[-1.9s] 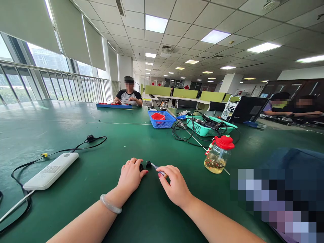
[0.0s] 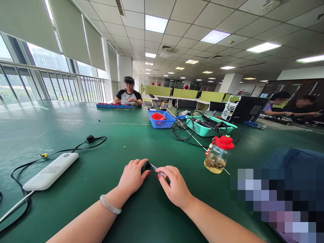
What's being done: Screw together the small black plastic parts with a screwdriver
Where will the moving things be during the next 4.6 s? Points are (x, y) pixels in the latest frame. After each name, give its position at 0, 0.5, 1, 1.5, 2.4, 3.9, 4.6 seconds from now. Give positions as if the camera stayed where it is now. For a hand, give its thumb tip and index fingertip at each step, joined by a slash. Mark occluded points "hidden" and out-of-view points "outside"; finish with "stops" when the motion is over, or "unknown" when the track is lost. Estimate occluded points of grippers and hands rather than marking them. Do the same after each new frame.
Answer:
slim screwdriver: (158, 171) (157, 171) (156, 172) (166, 179) (170, 181) (169, 186) (169, 186)
black plastic housing: (145, 167) (144, 168) (143, 167) (141, 169) (47, 213) (21, 229) (23, 226)
left hand: (148, 170)/(148, 160) (149, 171)/(148, 166) (147, 170)/(147, 165) (147, 173)/(145, 167) (56, 214)/(61, 199) (13, 219)/(9, 203) (25, 227)/(35, 207)
right hand: (161, 174)/(156, 172) (160, 175)/(155, 173) (159, 177)/(154, 174) (170, 161)/(169, 169) (171, 159)/(172, 168) (170, 163)/(171, 172) (169, 164)/(170, 173)

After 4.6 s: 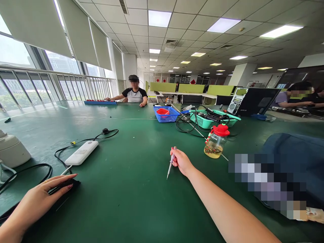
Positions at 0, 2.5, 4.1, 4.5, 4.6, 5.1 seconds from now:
black plastic housing: (71, 184) (66, 192) hidden hidden hidden (109, 177)

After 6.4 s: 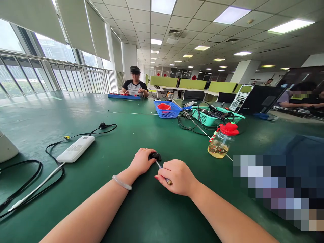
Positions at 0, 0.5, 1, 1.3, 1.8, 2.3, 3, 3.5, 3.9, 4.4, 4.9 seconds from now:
slim screwdriver: (163, 171) (161, 175) (163, 173) (164, 171) (166, 169) (164, 172) (165, 168) (169, 154) (171, 155) (172, 156) (167, 160)
right hand: (158, 174)/(166, 180) (155, 181)/(162, 180) (159, 171)/(164, 176) (159, 170)/(164, 175) (160, 168)/(165, 173) (159, 172)/(164, 176) (160, 167)/(162, 172) (167, 156)/(165, 155) (171, 149)/(168, 155) (171, 150)/(167, 157) (165, 158)/(162, 162)

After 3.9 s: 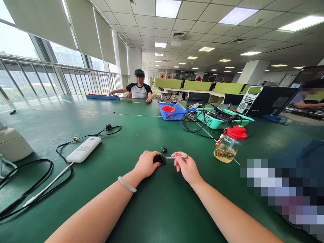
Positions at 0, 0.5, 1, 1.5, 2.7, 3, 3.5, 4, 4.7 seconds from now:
slim screwdriver: (176, 157) (176, 159) (171, 163) (176, 158) (180, 153) (181, 151) (178, 152) (176, 151) (170, 159)
black plastic housing: (159, 160) (159, 160) (160, 159) (160, 160) (160, 160) (160, 160) (160, 160) (152, 154) (153, 156)
left hand: (159, 163)/(161, 156) (160, 164)/(161, 155) (161, 165)/(161, 155) (161, 165)/(162, 155) (157, 155)/(159, 147) (153, 158)/(152, 153) (164, 163)/(165, 155) (152, 156)/(152, 153) (158, 157)/(153, 153)
right hand: (175, 152)/(172, 157) (175, 153)/(172, 159) (170, 161)/(166, 164) (175, 157)/(171, 160) (181, 152)/(176, 154) (180, 150)/(177, 151) (180, 150)/(176, 151) (175, 153)/(172, 150) (171, 158)/(166, 158)

